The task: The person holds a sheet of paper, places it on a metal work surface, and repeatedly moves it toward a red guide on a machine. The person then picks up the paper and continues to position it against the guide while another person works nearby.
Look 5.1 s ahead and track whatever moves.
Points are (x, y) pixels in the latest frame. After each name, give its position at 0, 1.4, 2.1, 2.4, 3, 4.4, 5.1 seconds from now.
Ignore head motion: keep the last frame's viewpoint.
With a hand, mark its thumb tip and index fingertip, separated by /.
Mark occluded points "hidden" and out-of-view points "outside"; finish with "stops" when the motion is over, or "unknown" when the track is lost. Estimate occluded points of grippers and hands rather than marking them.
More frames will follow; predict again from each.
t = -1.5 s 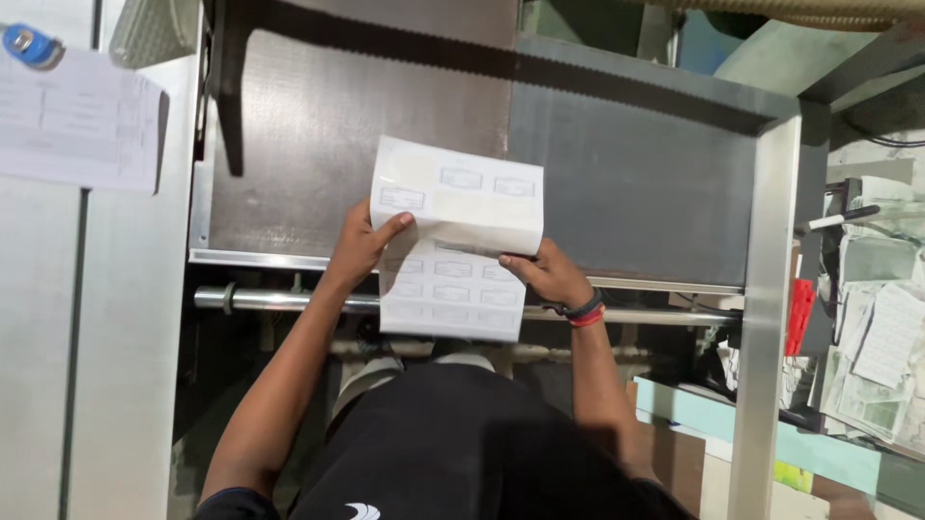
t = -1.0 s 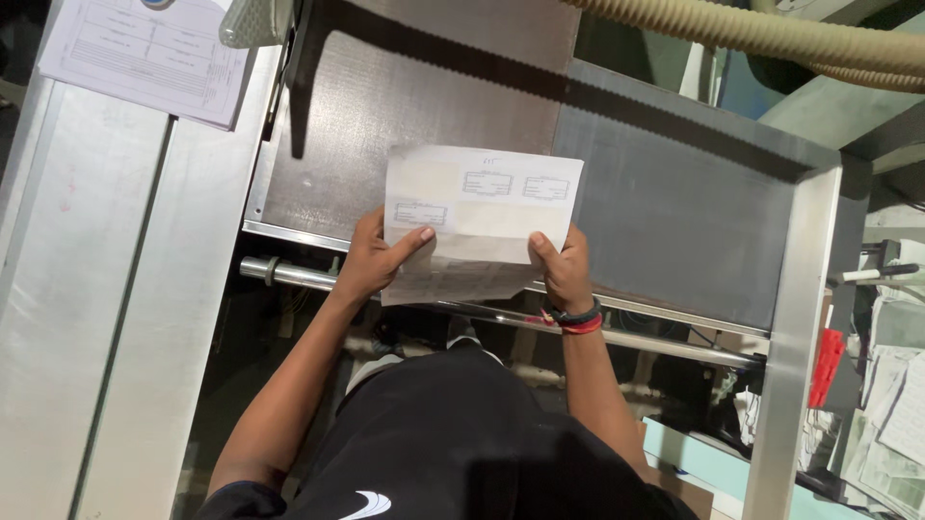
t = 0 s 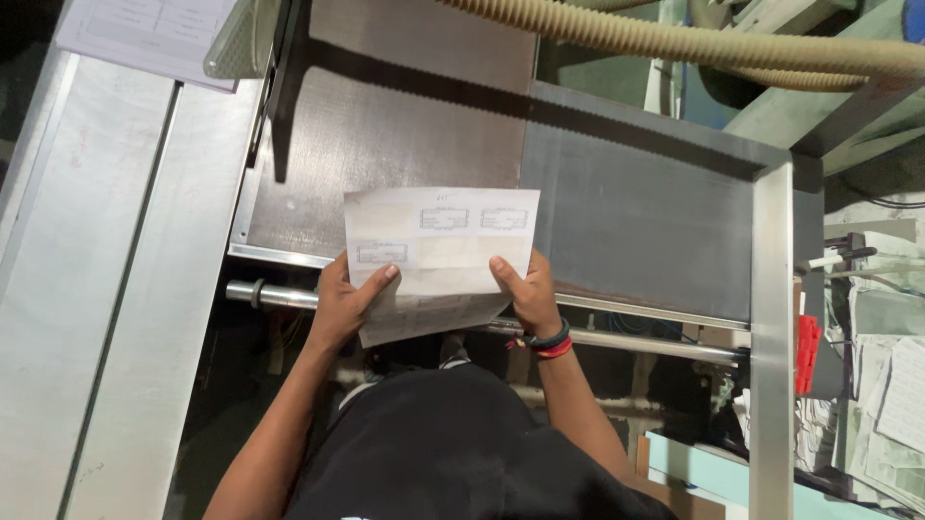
white sheet of printed labels: (439, 260) (447, 285) (443, 291) (442, 289) (443, 291) (495, 263) (575, 234)
left hand: (393, 270)/(388, 253) (417, 318)/(419, 314) (414, 322)/(420, 320) (414, 322)/(419, 320) (416, 328)/(419, 323) (467, 264)/(463, 259) (502, 199)/(480, 184)
right hand: (496, 260)/(490, 242) (522, 311)/(508, 294) (518, 312)/(504, 296) (517, 313)/(503, 297) (521, 320)/(507, 303) (574, 270)/(569, 256) (653, 202)/(656, 204)

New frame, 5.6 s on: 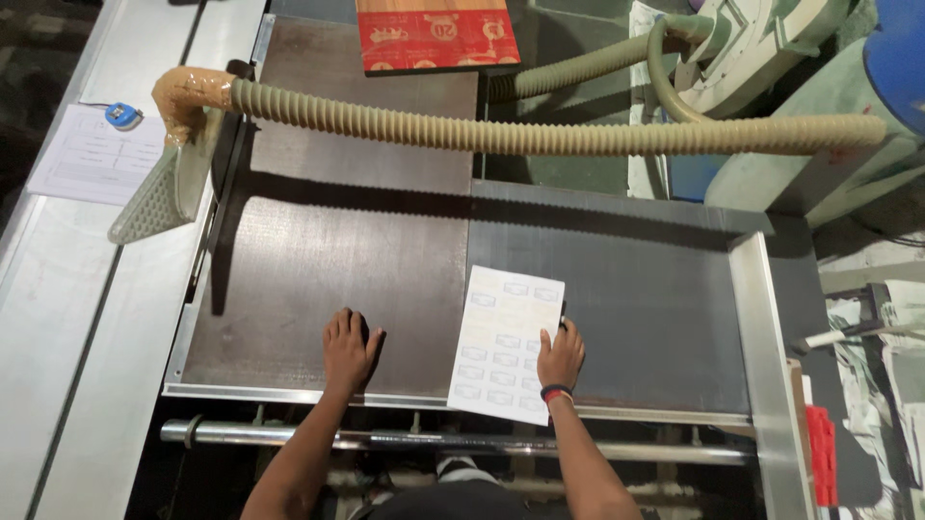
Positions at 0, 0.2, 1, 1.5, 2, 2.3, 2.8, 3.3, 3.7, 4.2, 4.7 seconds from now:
left hand: (382, 327)/(359, 309) (372, 318)/(350, 302) (336, 331)/(317, 315) (360, 326)/(341, 310) (362, 332)/(340, 313) (358, 333)/(335, 313) (364, 334)/(343, 315) (368, 335)/(347, 316) (369, 335)/(348, 316) (367, 334)/(347, 316) (353, 348)/(332, 329)
right hand: (542, 327)/(558, 320) (531, 321)/(545, 317) (492, 333)/(508, 328) (517, 330)/(530, 327) (518, 338)/(530, 336) (512, 339)/(525, 335) (512, 341)/(524, 337) (516, 341)/(527, 339) (517, 341)/(528, 338) (516, 341)/(526, 339) (510, 351)/(522, 347)

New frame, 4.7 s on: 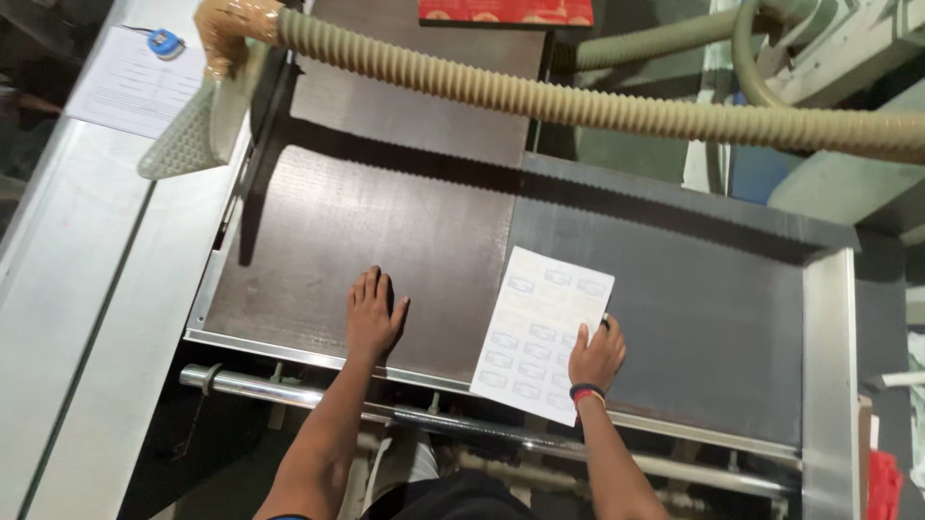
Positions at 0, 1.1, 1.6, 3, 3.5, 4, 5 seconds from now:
left hand: (407, 297)/(385, 273) (395, 302)/(373, 277) (393, 304)/(371, 279) (372, 310)/(368, 276) (381, 316)/(378, 283) (355, 323)/(366, 282) (366, 328)/(370, 287)
right hand: (583, 326)/(597, 324) (575, 331)/(590, 329) (573, 333)/(587, 333) (571, 338)/(586, 336) (566, 342)/(585, 337) (563, 343)/(580, 341) (564, 342)/(579, 342)

